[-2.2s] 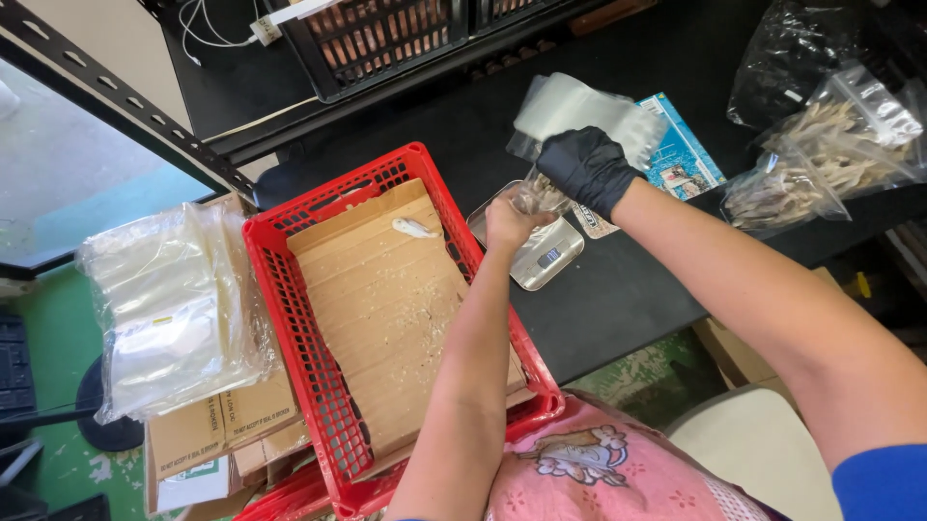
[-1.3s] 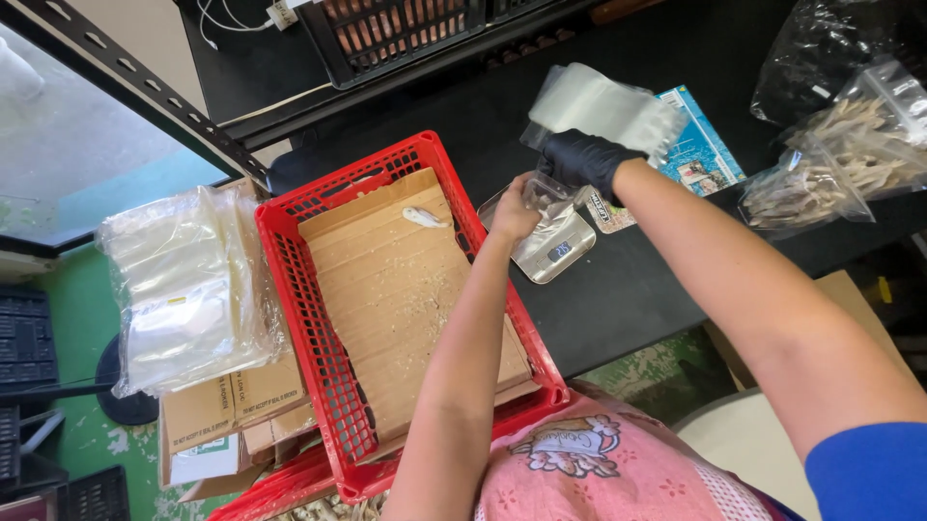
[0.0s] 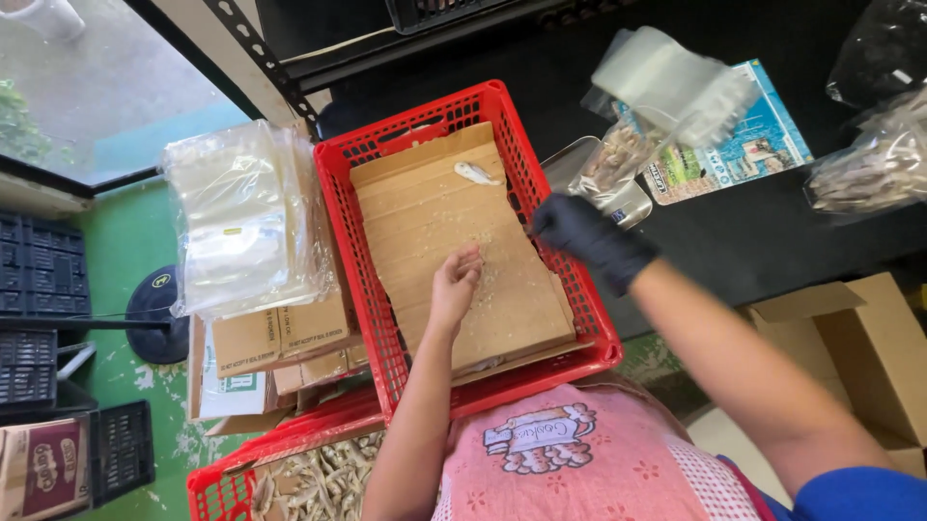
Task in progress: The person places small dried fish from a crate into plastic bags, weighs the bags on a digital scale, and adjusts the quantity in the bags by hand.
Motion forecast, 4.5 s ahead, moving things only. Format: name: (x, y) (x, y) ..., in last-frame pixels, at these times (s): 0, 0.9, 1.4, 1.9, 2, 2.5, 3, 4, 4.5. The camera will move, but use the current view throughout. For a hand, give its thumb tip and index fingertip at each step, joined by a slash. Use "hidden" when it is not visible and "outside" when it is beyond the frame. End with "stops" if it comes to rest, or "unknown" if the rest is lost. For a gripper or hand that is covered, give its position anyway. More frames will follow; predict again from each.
small white dried fish: (475, 174) (475, 174) (464, 168) (454, 184) (451, 186) (663, 55) (621, 135) hidden hidden
left hand: (477, 274)/(476, 248) (483, 268)/(486, 246) (477, 268)/(480, 247) (472, 263)/(475, 244) (471, 263)/(475, 245) (532, 240)/(542, 223) (628, 188)/(583, 134) (624, 190)/(602, 156) (625, 190)/(603, 154)
right hand: (535, 239)/(529, 230) (613, 125)/(620, 125) (468, 166)/(472, 167) (447, 179)/(452, 181) (445, 179)/(446, 174) (671, 68)/(665, 13) (645, 129)/(635, 114) (630, 148)/(639, 133) (651, 133)/(654, 119)

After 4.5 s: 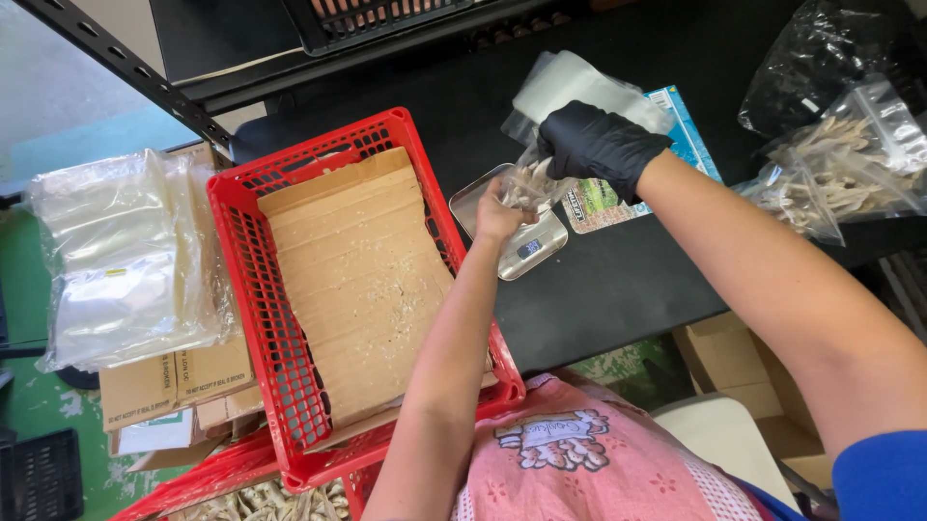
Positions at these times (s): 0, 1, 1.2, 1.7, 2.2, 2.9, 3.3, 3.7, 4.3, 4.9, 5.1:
left hand: (540, 221)/(520, 184) (546, 221)/(523, 187) (545, 222)/(522, 188) (546, 224)/(523, 186) (545, 223)/(520, 185) (550, 223)/(527, 183) (543, 226)/(525, 185) (543, 223)/(526, 186) (539, 215)/(519, 174) (395, 278)/(389, 255) (347, 309)/(351, 315)
right hand: (551, 173)/(555, 158) (551, 179)/(560, 156) (548, 170)/(552, 150) (543, 158)/(542, 150) (530, 166)/(538, 157) (503, 162)/(527, 172) (531, 178)/(541, 164) (535, 180)/(536, 179) (557, 166)/(561, 150) (448, 289)/(448, 270) (408, 329)/(407, 307)

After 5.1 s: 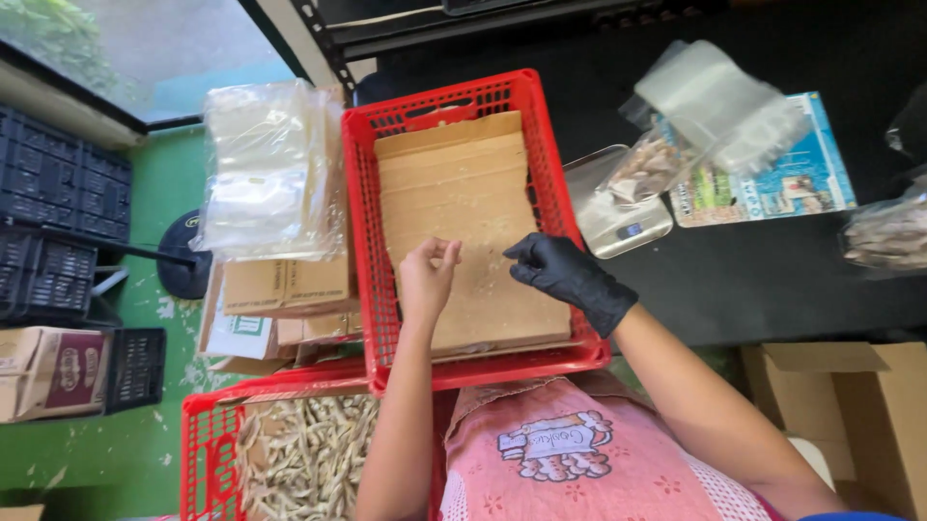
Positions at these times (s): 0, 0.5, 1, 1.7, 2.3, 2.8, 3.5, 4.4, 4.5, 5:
red crate with bare cardboard liner: (468, 232) (468, 232) (462, 234) (401, 416) (393, 461) (417, 496) outside (350, 469) (354, 456) (308, 449)
red crate of dried fish: (301, 456) (301, 456) (301, 456) (301, 456) (301, 456) (539, 291) (494, 279) (516, 296) (522, 297) (517, 275)
left hand: (456, 244)/(458, 252) (474, 296)/(475, 294) (494, 330)/(495, 323) outside outside outside outside outside outside outside
right hand: (510, 273)/(510, 254) (471, 306)/(468, 288) (563, 273)/(567, 246) (565, 469)/(535, 419) (547, 404)/(550, 422) (593, 433)/(584, 434) (599, 442)/(608, 436) (585, 457)/(600, 453) (588, 457)/(599, 447) (569, 420)/(574, 397)

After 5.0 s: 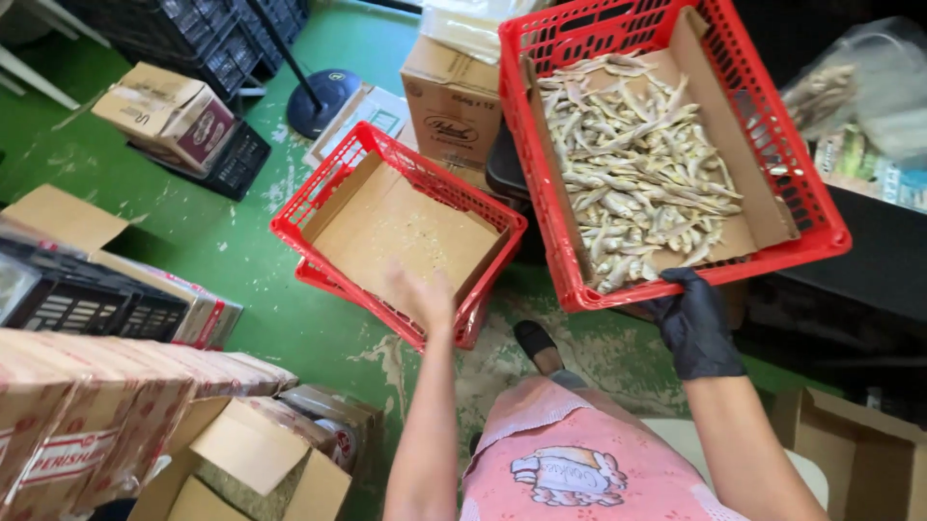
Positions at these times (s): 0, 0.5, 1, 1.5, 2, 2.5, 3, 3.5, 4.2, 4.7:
red crate of dried fish: (659, 156) (660, 123) (646, 59) (647, 43) stops
small bunch of dried fish: hidden hidden hidden hidden hidden (649, 79) (645, 93) (801, 5) hidden hidden
left hand: (436, 272)/(399, 263) (566, 197)/(551, 150) (546, 101)/(549, 56) (546, 76)/(549, 39) (631, 83)/(641, 58) (623, 78)/(631, 58) (620, 70)/(628, 51) (704, 56)/(715, 25) (808, 122)/(807, 91) (818, 116)/(814, 92)
right hand: (665, 275)/(672, 267) (629, 232)/(631, 232) (597, 141)/(593, 151) (590, 121)/(576, 130) (662, 95)/(661, 94) (653, 85)/(651, 82) (645, 104)/(647, 97) (810, 10)/outside (901, 39)/(884, 42) (890, 47)/(875, 52)

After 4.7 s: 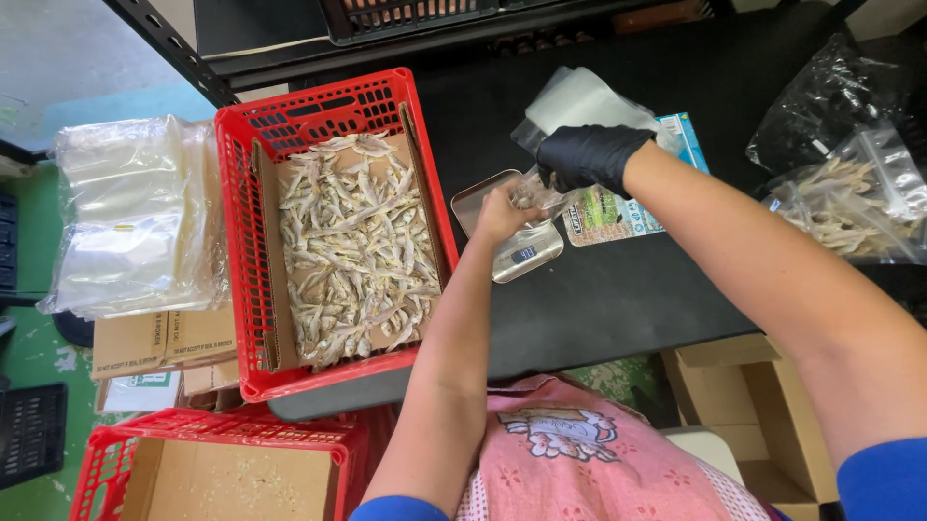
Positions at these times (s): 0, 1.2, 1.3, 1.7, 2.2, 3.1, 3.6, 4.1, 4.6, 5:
left hand: (547, 218)/(534, 187) (560, 224)/(542, 168) (560, 220)/(546, 172) (557, 223)/(540, 166) (558, 222)/(539, 169) (559, 227)/(540, 174) (552, 227)/(534, 173) stops
right hand: (559, 189)/(550, 190) (546, 182)/(552, 173) (551, 162)/(558, 152) (554, 174)/(557, 169) (546, 183)/(547, 178) (551, 194)/(552, 183) (543, 178)/(547, 175) (536, 172)/(541, 169) (548, 154)/(557, 152) (530, 189)/(533, 180)

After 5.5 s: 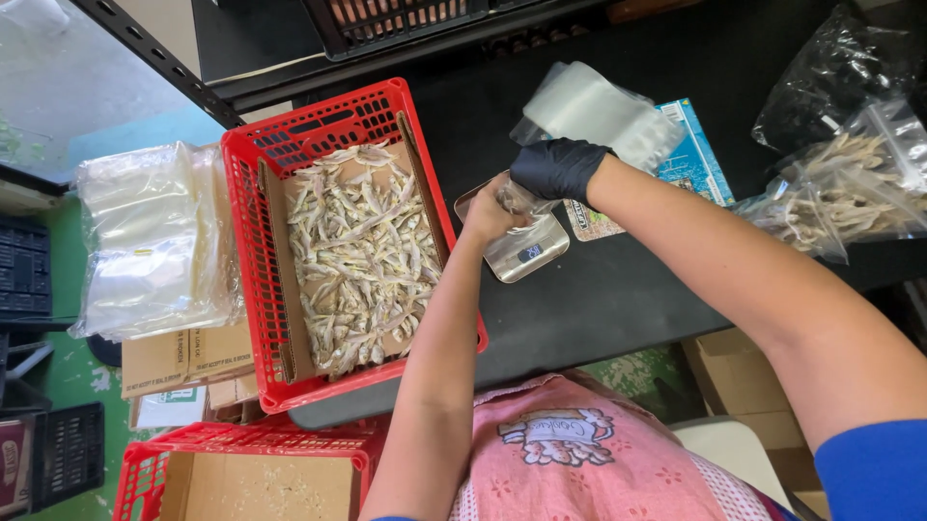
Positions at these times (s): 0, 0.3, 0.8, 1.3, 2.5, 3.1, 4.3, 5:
clear plastic bag of dried fish: (521, 198) (523, 197) (483, 224) (483, 224) (483, 224) (521, 197) stops
few slender dried fish: hidden hidden hidden hidden (450, 173) (519, 186) hidden hidden
left hand: (534, 224)/(522, 179) (534, 222)/(522, 179) (420, 218)/(401, 187) (330, 293)/(326, 277) (372, 276)/(365, 259) (538, 232)/(503, 174) (526, 227)/(511, 188) (523, 228)/(507, 189)
right hand: (521, 181)/(528, 178) (516, 189)/(528, 188) (432, 218)/(445, 202) (404, 268)/(404, 259) (441, 178)/(442, 149) (528, 204)/(504, 187) (528, 193)/(525, 184) (523, 195)/(515, 184)

